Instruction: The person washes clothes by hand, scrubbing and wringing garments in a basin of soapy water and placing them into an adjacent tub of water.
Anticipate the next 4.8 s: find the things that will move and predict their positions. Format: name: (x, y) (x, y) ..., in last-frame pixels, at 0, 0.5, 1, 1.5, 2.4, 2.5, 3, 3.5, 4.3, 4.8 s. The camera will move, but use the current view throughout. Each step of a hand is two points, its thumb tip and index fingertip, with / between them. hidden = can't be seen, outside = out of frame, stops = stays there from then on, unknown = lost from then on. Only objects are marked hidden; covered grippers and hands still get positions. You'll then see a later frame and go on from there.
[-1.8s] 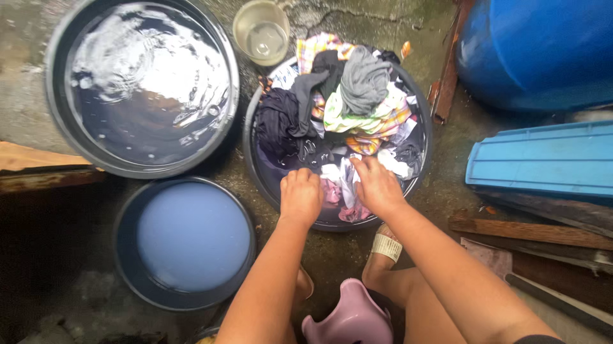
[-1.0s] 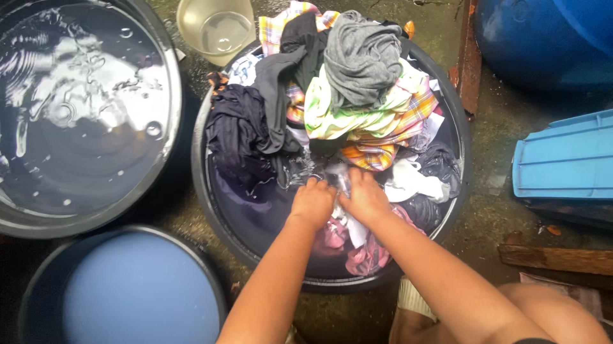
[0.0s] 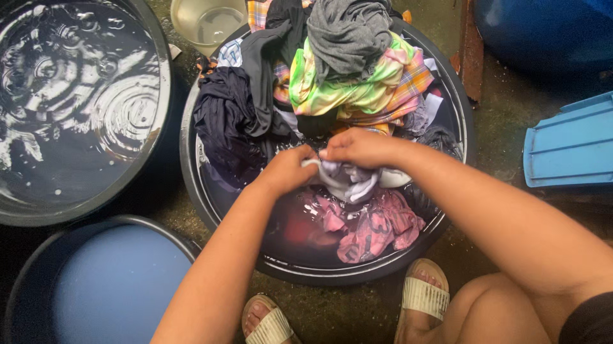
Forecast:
pair of white socks with grey soles: (394, 178) (394, 178) (386, 163) (378, 167) (429, 157) (336, 161) (396, 167) (397, 186) (421, 177) (421, 177)
white sock with black sole: hidden hidden (272, 207) (311, 240) (276, 200) (279, 201) (294, 227) (285, 200) (224, 209) (175, 208)
lavender-white sock: (345, 180) (348, 257) (315, 325) stops
pink patterned garment: (374, 227) (374, 227) (374, 227) (374, 227) (374, 227) (374, 227) (374, 227) (374, 227) (374, 227) (354, 238)
left hand: (312, 169)/(313, 159) (307, 172)/(301, 178) (274, 208)/(265, 200) (297, 183)/(309, 176) (254, 182)/(250, 174) (256, 178)/(256, 174) (284, 183)/(288, 184) (320, 201)/(308, 169) (221, 172)/(215, 182) (166, 145)/(180, 156)
right hand: (322, 157)/(332, 167) (348, 145)/(344, 155) (383, 160)/(382, 153) (395, 146)/(376, 141) (342, 159)/(346, 152) (346, 137)/(349, 138) (384, 116)/(377, 108) (385, 172)/(385, 164) (334, 182)/(328, 165) (352, 172)/(348, 177)

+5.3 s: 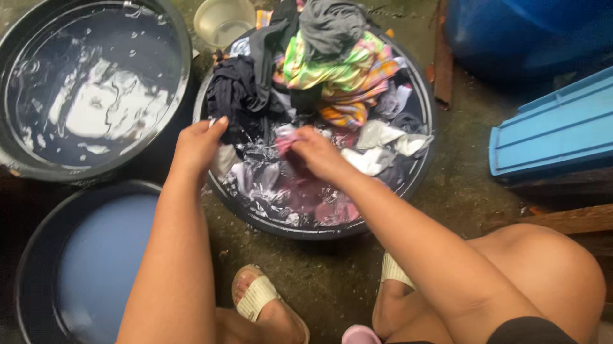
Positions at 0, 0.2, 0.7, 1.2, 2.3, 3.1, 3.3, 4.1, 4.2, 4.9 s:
pair of white socks with grey soles: (385, 145) (385, 145) (385, 145) (373, 143) (393, 117) (341, 169) (342, 160) (349, 159) (360, 151) (393, 117)
white sock with black sole: (224, 158) (227, 167) (265, 175) (260, 178) (279, 188) (303, 225) (303, 225) (303, 225) (303, 225) (302, 200)
lavender-white sock: (284, 136) (273, 160) stops
pink patterned garment: (311, 182) (315, 189) (331, 200) stops
left hand: (225, 121)/(228, 131) (224, 137)/(225, 150) (260, 160)/(260, 167) (253, 158)/(254, 169) (275, 147)/(279, 158) (320, 145)/(324, 155) (322, 138)/(318, 138) (332, 137)/(334, 130) (332, 167)/(330, 157) (299, 183)/(300, 185)
right hand: (294, 145)/(289, 142) (311, 168)/(309, 147) (303, 180)/(314, 164) (375, 159)/(385, 141) (409, 86)/(382, 84) (345, 157)/(347, 153) (352, 136)/(351, 127) (350, 135)/(342, 136) (363, 112)/(354, 111) (417, 70)/(399, 79)

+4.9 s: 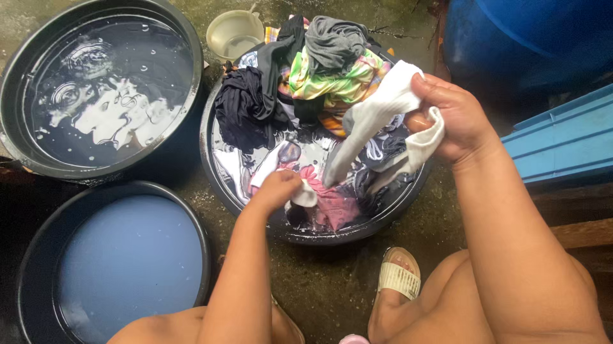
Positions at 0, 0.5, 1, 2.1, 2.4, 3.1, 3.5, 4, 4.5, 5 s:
pair of white socks with grey soles: (391, 119) (357, 159) (341, 192) (325, 187) (327, 199) (315, 180) (325, 190) (327, 203) (333, 178) (334, 156)
white sock with black sole: (302, 199) (291, 201) (280, 204) stops
left hand: (299, 183)/(300, 186) (304, 190)/(295, 169) (329, 211)/(325, 200) (305, 170)/(315, 180) (325, 213)/(319, 195) (292, 156)/(310, 157) (307, 166)/(323, 173) (320, 220)/(314, 205) (334, 213)/(323, 169) (324, 166)/(329, 141)
right hand: (416, 77)/(398, 86) (349, 130)/(352, 126) (351, 198)/(345, 182) (331, 161)/(335, 170) (330, 199)/(338, 191) (316, 144)/(316, 157) (328, 160)/(335, 174) (335, 213)/(337, 191) (335, 182)/(337, 178) (354, 157)/(336, 153)

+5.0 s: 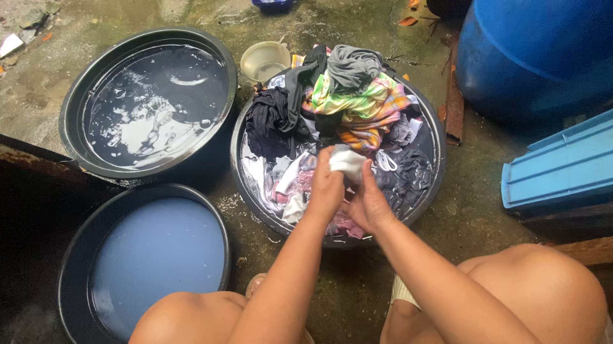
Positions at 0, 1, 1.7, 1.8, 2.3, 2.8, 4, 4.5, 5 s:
pair of white socks with grey soles: (347, 164) (336, 183) hidden hidden hidden (207, 107) hidden (150, 76) (150, 76)
white ankle sock with dark sole: hidden hidden outside outside outside hidden (93, 319) (345, 163) (334, 216)
left hand: (337, 172)/(342, 151) (320, 163)/(327, 172) (326, 157)/(331, 161) (330, 159)/(335, 162) (328, 168)/(326, 168) (182, 128)/(157, 148) outside/(75, 340) (324, 184)/(322, 170) (305, 224)/(308, 221)
right hand: (364, 165)/(348, 163) (327, 174)/(329, 181) (333, 158)/(326, 174) (335, 164)/(331, 174) (328, 169)/(319, 179) (344, 185)/(336, 193) (330, 184)/(330, 185) (362, 147)/(363, 138) (348, 220)/(341, 208)

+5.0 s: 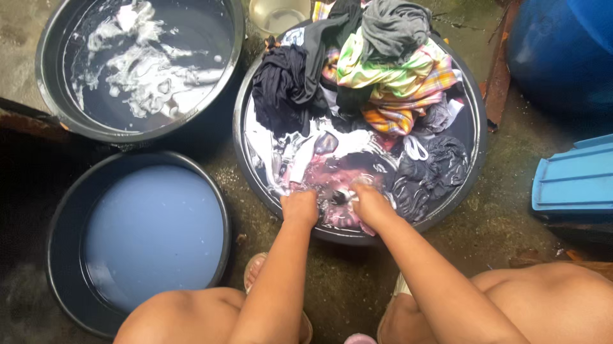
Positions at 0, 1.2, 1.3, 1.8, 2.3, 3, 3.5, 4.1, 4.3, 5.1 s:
white ankle sock with dark sole: (343, 197) (346, 193) (347, 199) (340, 171) (357, 176) (339, 167) (341, 177) (351, 203) (348, 187) (383, 160)
left hand: (310, 204)/(314, 200) (322, 177)/(325, 176) (328, 185)/(331, 186) (314, 158)/(342, 161) (333, 161)/(338, 175) (324, 168)/(334, 166) (324, 156)/(353, 170) (337, 212)/(337, 203) (340, 212)/(334, 188) (364, 175)/(349, 155)
right hand: (358, 203)/(352, 188) (365, 206)/(358, 195) (368, 208)/(358, 194) (327, 174)/(342, 167) (380, 150)/(386, 166) (344, 167)/(338, 150) (326, 178)/(346, 180) (359, 209)/(363, 189) (347, 187)/(352, 175) (383, 148)/(399, 127)

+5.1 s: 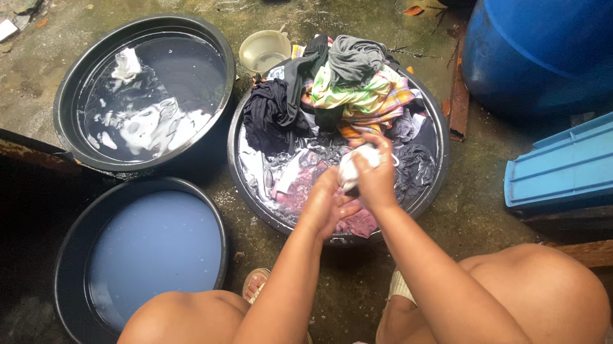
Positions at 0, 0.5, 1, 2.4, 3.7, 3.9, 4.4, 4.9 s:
lavender-white sock: (290, 171) (290, 171) (290, 171) (312, 185) (356, 193) stops
white ankle sock with dark sole: (356, 166) (341, 177) hidden hidden (276, 112) (279, 116) (279, 124) (162, 86)
left hand: (343, 181)/(331, 167) (320, 158)/(331, 167) (345, 163)/(346, 174) (324, 208)/(320, 205) (264, 118)/(269, 120) (263, 112)/(266, 116) (272, 139)/(272, 143) (165, 99)/(135, 95)
right hand: (355, 156)/(366, 139) (324, 169)/(333, 173) (354, 167)/(343, 178) (326, 196)/(324, 194) (268, 108)/(266, 93) (270, 110)/(267, 95) (274, 112)/(267, 96) (260, 106)/(257, 88)

